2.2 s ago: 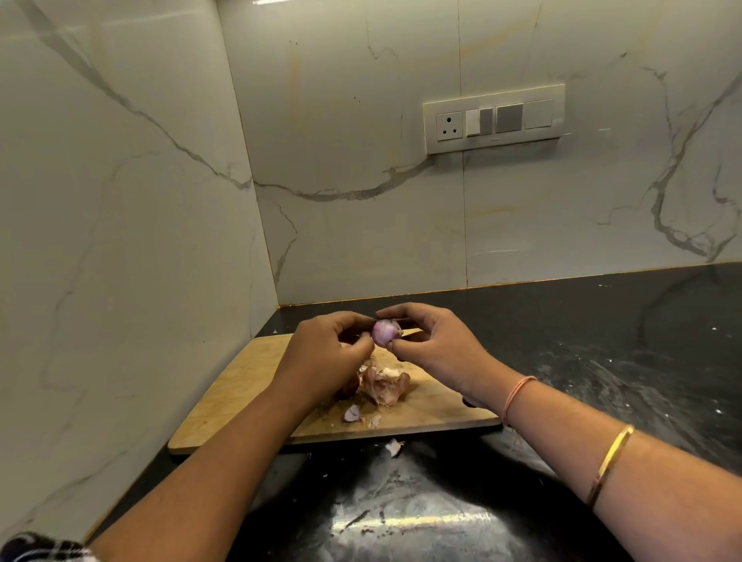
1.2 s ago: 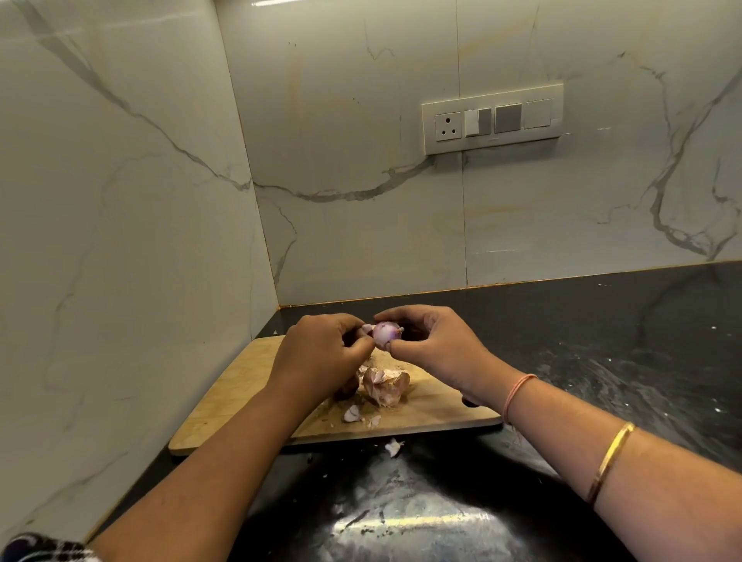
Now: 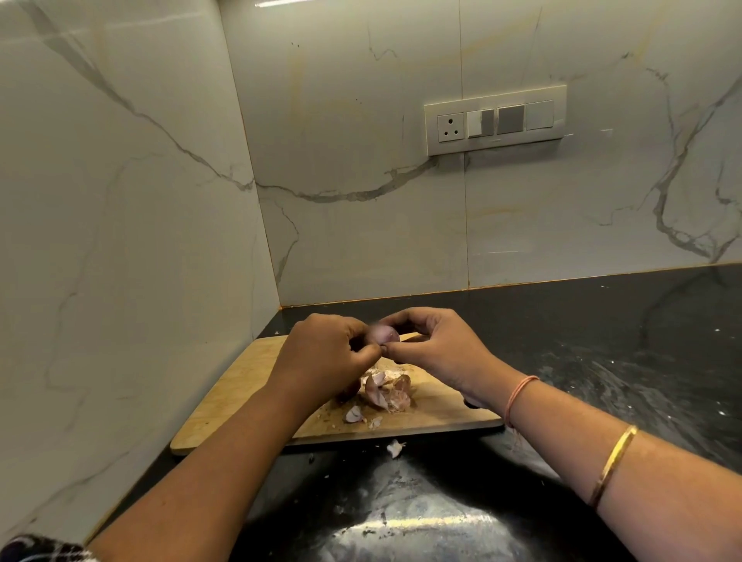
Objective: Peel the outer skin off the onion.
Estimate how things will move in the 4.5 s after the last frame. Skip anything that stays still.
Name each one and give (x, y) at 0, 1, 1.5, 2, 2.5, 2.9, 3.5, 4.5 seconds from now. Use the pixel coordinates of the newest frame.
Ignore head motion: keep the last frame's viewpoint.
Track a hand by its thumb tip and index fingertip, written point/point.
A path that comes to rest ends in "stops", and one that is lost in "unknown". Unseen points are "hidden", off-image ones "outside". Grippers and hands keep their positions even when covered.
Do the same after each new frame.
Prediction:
left hand: (379, 332)/(380, 324) (385, 333)/(386, 314) (378, 330)/(379, 324) (356, 315)/(364, 315) (388, 329)/(384, 320) (379, 329)/(378, 321) (366, 332)/(368, 324) (364, 329)/(371, 324)

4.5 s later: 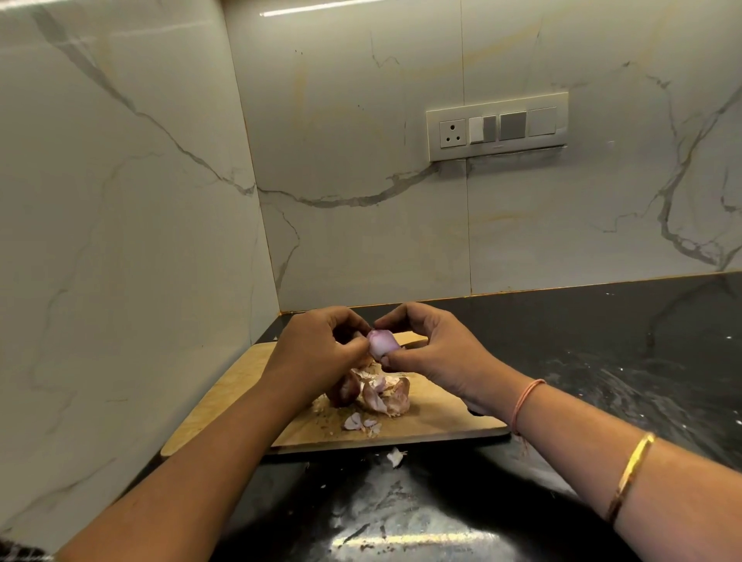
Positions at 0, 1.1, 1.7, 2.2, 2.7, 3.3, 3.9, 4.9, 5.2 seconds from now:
small pale pink onion: (383, 344) (392, 337) (396, 339) (400, 338) (383, 338) (380, 336) (377, 326) stops
left hand: (364, 333)/(372, 327) (376, 336)/(378, 335) (357, 326)/(351, 332) (350, 344)/(347, 335) (389, 345)/(386, 318) (384, 329)/(378, 323) (380, 325)/(376, 306) (378, 327)/(386, 310) (384, 322)/(391, 305)
right hand: (375, 358)/(372, 331) (378, 350)/(377, 321) (385, 342)/(385, 328) (394, 330)/(389, 326) (391, 353)/(376, 334) (384, 353)/(374, 326) (401, 329)/(395, 317) (388, 318)/(388, 334) (397, 320)/(389, 331)

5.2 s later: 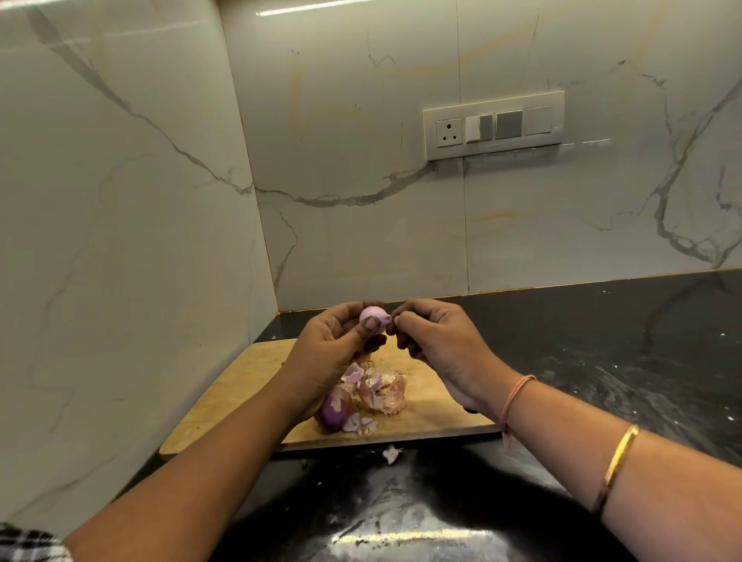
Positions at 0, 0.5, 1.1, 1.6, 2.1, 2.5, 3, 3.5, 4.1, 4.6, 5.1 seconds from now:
small pale pink onion: (374, 320) (344, 302) (316, 294) (345, 312) (364, 307) (370, 310) (368, 310) (369, 312) (373, 319) (375, 315) (363, 310)
small dark purple onion: (334, 409) (334, 409) (337, 376) (344, 382) stops
left hand: (379, 320)/(386, 304) (351, 302)/(347, 281) (330, 290)/(317, 276) (361, 318)/(347, 291) (380, 319)/(373, 277) (381, 313)/(386, 287) (362, 303)/(386, 304) (370, 303)/(383, 295) (372, 304)/(390, 318) (370, 307)/(391, 301) (373, 316)/(370, 285)
right hand: (393, 319)/(385, 330) (379, 335)/(375, 346) (331, 384)/(334, 365) (361, 331)/(368, 332) (385, 312)/(384, 325) (382, 309)/(394, 330) (385, 305)/(383, 325) (380, 318)/(376, 314) (390, 318)/(392, 324) (390, 305)/(385, 322) (393, 325)/(379, 339)

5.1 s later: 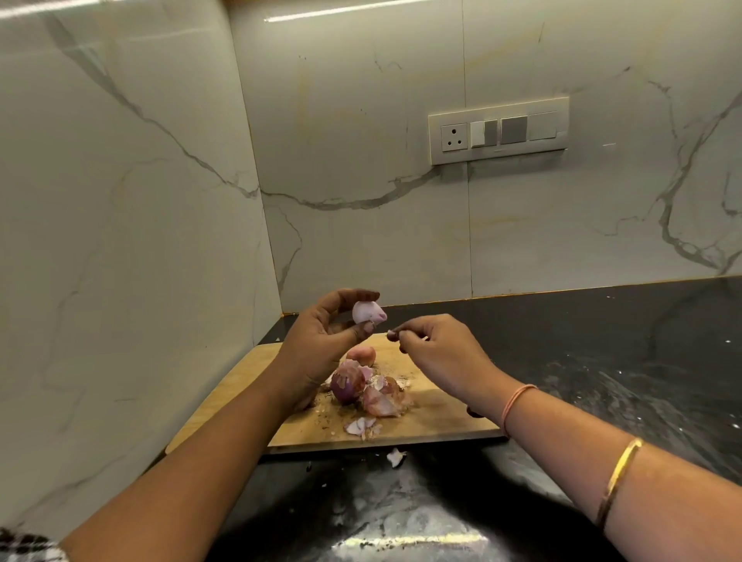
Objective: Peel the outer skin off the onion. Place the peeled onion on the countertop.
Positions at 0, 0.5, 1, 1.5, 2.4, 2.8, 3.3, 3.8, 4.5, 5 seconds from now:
small pale pink onion: (369, 314) (371, 323) (379, 324) (390, 329) (493, 350) (488, 357) (493, 361) (500, 355) stops
small dark purple onion: (348, 382) (348, 382) (348, 382) (348, 382) (348, 382) (348, 382) (348, 382) (348, 382) (344, 380) (393, 321)
left hand: (378, 319)/(375, 289) (385, 328)/(380, 303) (365, 313)/(371, 304) (392, 339)/(376, 304) (357, 306)/(362, 317) (357, 310)/(362, 320) (357, 312)/(360, 320) (348, 304)/(348, 319) (344, 306)/(345, 299) (385, 321)/(383, 297)
right hand: (398, 329)/(384, 342) (384, 338)/(376, 318) (388, 331)/(385, 316) (385, 315)/(385, 318) (489, 341)/(482, 333) (481, 356)/(478, 340) (480, 360)/(474, 329) (362, 341)/(369, 332) (338, 389)/(350, 357) (388, 334)/(385, 312)

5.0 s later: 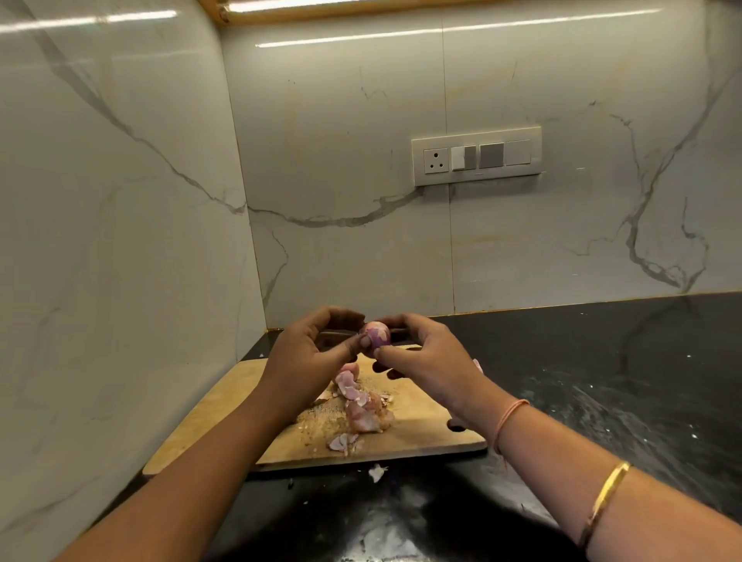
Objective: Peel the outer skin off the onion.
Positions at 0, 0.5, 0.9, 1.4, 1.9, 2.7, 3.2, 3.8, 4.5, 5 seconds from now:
small dark purple onion: (376, 337) (381, 338) (381, 347) (380, 351) (381, 352) (377, 350) (378, 361) (381, 353) (377, 353) (377, 348)
left hand: (368, 337)/(366, 314) (371, 344)/(369, 326) (367, 352)/(370, 335) (342, 339)/(346, 336) (361, 343)/(362, 323) (353, 346)/(360, 330) (331, 329)/(344, 325) (377, 347)/(371, 329) (357, 342)/(362, 338) (374, 349)/(375, 328)
right hand: (371, 350)/(368, 329) (369, 352)/(370, 319) (370, 357)/(364, 328) (371, 351)/(369, 338) (377, 370)/(367, 340) (374, 369)/(372, 323) (375, 376)/(364, 347) (373, 369)/(368, 324) (372, 370)/(369, 337) (376, 362)/(372, 331)

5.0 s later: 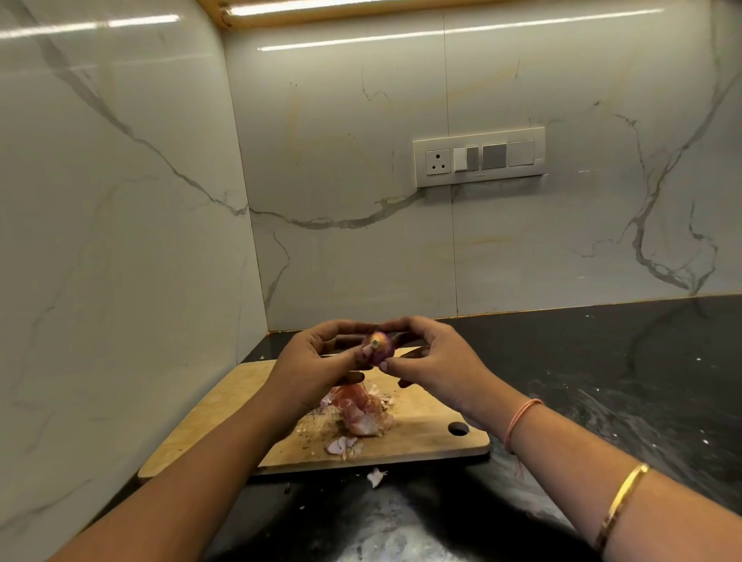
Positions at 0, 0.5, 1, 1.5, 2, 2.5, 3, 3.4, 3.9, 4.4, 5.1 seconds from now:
left hand: (373, 350)/(375, 329) (361, 345)/(369, 336) (368, 354)/(376, 348) (367, 353)/(368, 353) (375, 352)/(382, 332) (371, 356)/(376, 344) (367, 352)/(374, 345) (372, 353)/(374, 346) (373, 354)/(370, 347) (370, 349)/(369, 343) (371, 345)/(363, 330)

